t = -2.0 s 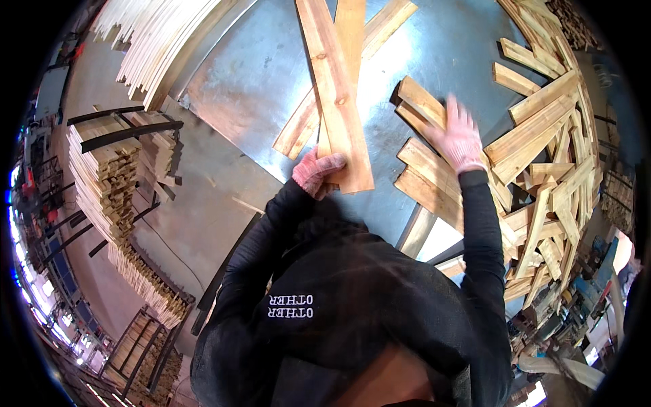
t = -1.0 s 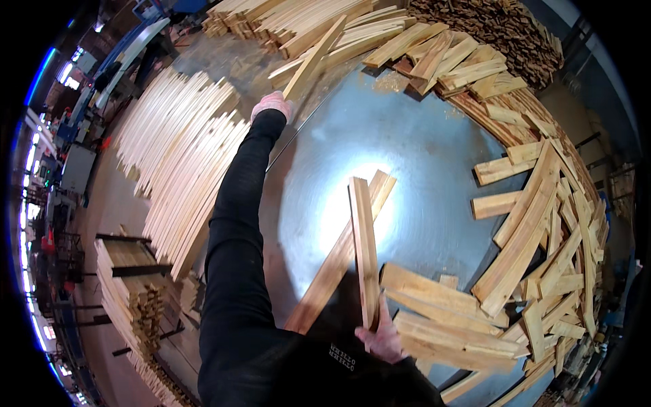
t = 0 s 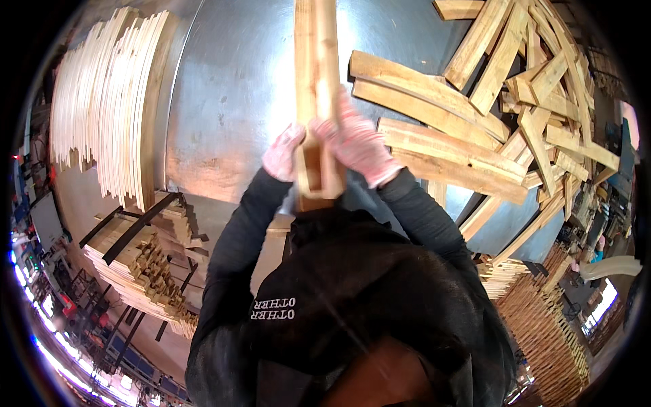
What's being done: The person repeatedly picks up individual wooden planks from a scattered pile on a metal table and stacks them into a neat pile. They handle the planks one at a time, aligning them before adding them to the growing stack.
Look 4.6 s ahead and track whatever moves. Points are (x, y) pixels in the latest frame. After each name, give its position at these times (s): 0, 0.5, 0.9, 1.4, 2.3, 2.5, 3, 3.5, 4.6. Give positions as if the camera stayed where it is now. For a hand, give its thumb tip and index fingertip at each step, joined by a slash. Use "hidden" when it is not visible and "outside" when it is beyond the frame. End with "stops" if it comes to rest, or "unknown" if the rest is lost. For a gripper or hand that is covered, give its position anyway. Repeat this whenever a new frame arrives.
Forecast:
knotty reddish wooden plank: (327, 92) (304, 102) (306, 94) (308, 102) (275, 84) stops
tan wooden plank: (306, 92) (325, 112) (327, 92) (323, 131) (295, 65) stops
pale wooden plank: (429, 90) (411, 73) (474, 57) (338, 101) (339, 78) (350, 79) outside hidden hidden
golden wooden plank: (422, 112) (422, 112) (422, 112) (412, 104) (370, 86) (335, 106) outside hidden hidden
light wooden plank: (450, 149) (450, 149) (450, 149) (450, 149) (450, 149) (450, 149) (450, 149) (426, 156) (304, 117)
left hand: (296, 134)/(301, 119) (322, 146)/(326, 139) (324, 137)/(317, 130) (328, 141)/(329, 129) (322, 151)/(319, 126) (350, 152)/(362, 130) outside unknown
right hand: (331, 119)/(333, 94) (454, 98)/(459, 82) (496, 30)/(494, 7) (399, 106)/(418, 74) (380, 30)/(392, 41) (377, 121)/(381, 83) (431, 178)/(443, 132) (440, 177)/(445, 148) (338, 124)/(336, 109)

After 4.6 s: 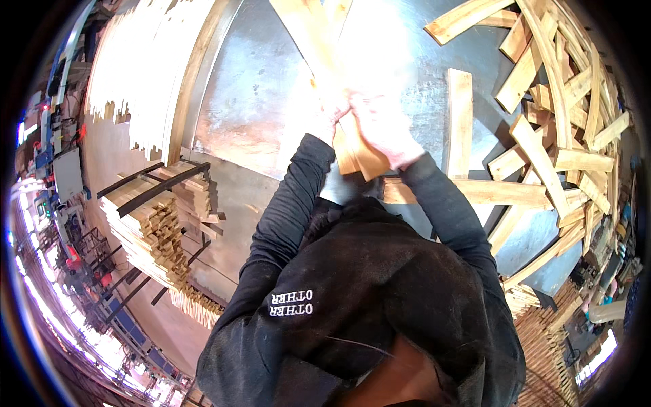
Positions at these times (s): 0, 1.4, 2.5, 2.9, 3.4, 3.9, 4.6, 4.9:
knotty reddish wooden plank: (313, 61) (283, 58) (337, 67) (337, 67) (337, 67) (337, 67) (337, 67) (326, 43)
tan wooden plank: (331, 31) (331, 31) (331, 31) (327, 60) (245, 113) (127, 289) hidden hidden
light wooden plank: (331, 86) (394, 93) (420, 122) (395, 111) (400, 121) (405, 72) (355, 61) (387, 92)
reddish wooden plank: (470, 191) (470, 191) (431, 109) (410, 106) (411, 117) (413, 70) (360, 68) (395, 108)
pale wooden plank: (459, 132) (459, 132) (450, 75) (427, 76) (430, 88) (433, 55) (378, 59) (420, 92)
left hand: (345, 99)/(342, 88) (319, 130)/(319, 119) (298, 136)/(280, 108) (294, 136)/(291, 118) (265, 198)/(246, 177) (154, 280)/(155, 284) (135, 216)/(135, 205) (316, 135)/(291, 91)
right hand: (364, 103)/(364, 89) (400, 132)/(415, 97) (430, 125)/(440, 101) (428, 141)/(384, 124) (412, 130)/(392, 129) (398, 114)/(422, 105) (338, 121)/(369, 114) (396, 157)/(377, 140)

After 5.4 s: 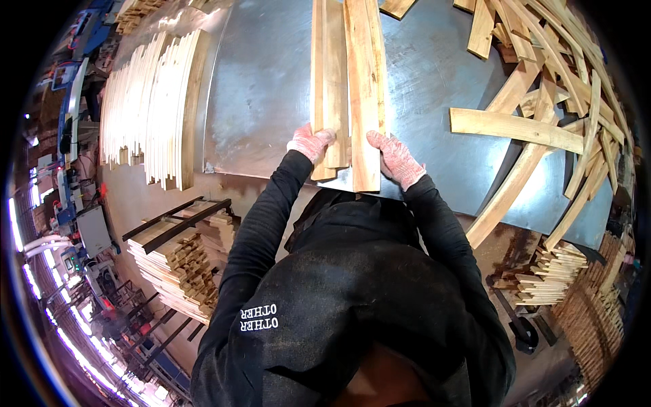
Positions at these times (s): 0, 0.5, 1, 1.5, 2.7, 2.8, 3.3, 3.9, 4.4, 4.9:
knotty reddish wooden plank: (318, 86) (300, 74) (294, 74) (265, 95) stops
light wooden plank: (336, 86) (311, 77) (299, 77) (273, 96) stops
reddish wooden plank: (363, 92) (323, 81) (303, 80) (281, 96) stops
pale wooden plank: (377, 81) (332, 82) (310, 82) (288, 95) stops
yellowish wooden plank: (517, 128) (517, 128) (513, 121) (490, 97) (321, 86) (294, 94) stops
light wooden plank: (514, 178) (514, 178) (514, 178) (525, 142) (389, 75) (337, 77) (307, 84) stops
brown wooden plank: hidden hidden hidden hidden (453, 76) (453, 76) (448, 76) (534, 108) (544, 280) (546, 265)
left hand: (333, 132)/(328, 129) (323, 142)/(306, 125) (291, 152)/(260, 121) (413, 160)/(413, 146) (318, 171)/(298, 154) (315, 165)/(277, 142) (314, 137)/(273, 109) (539, 120)/(539, 111) (482, 80)/(459, 61) (504, 54)/(478, 45)
right hand: (365, 142)/(361, 134) (336, 174)/(340, 153) (467, 110)/(464, 97) (495, 182)/(516, 174) (381, 98)/(383, 96) (326, 107)/(335, 107) (457, 100)/(465, 91) (495, 183)/(518, 170) (535, 276)/(533, 280) (546, 258)/(543, 261)

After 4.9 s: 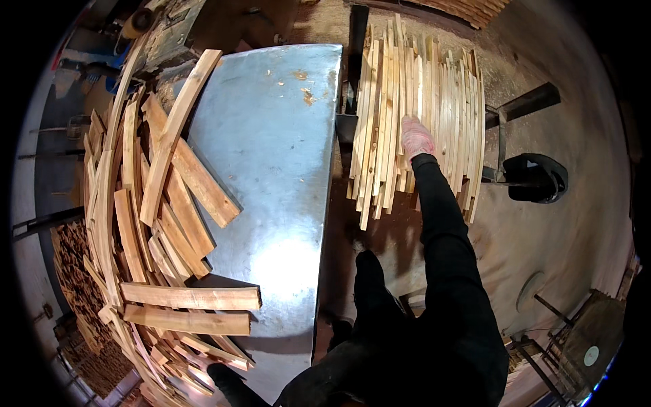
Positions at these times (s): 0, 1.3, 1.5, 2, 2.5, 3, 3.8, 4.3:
golden wooden plank: hidden outside (247, 405) (248, 404) outside outside outside outside
tan wooden plank: (188, 322) (191, 367) (203, 389) (237, 404) outside (243, 406) outside outside
long tan wooden plank: (191, 297) (210, 359) (208, 387) outside outside outside outside outside
left hand: (185, 353)/(192, 350) outside/(245, 406) (249, 403)/(246, 400) (253, 404)/(252, 403) outside outside outside outside
right hand: (402, 121)/(410, 119) (232, 370)/(201, 372) (234, 389)/(212, 387) outside/(253, 401) outside outside/(256, 404) outside outside

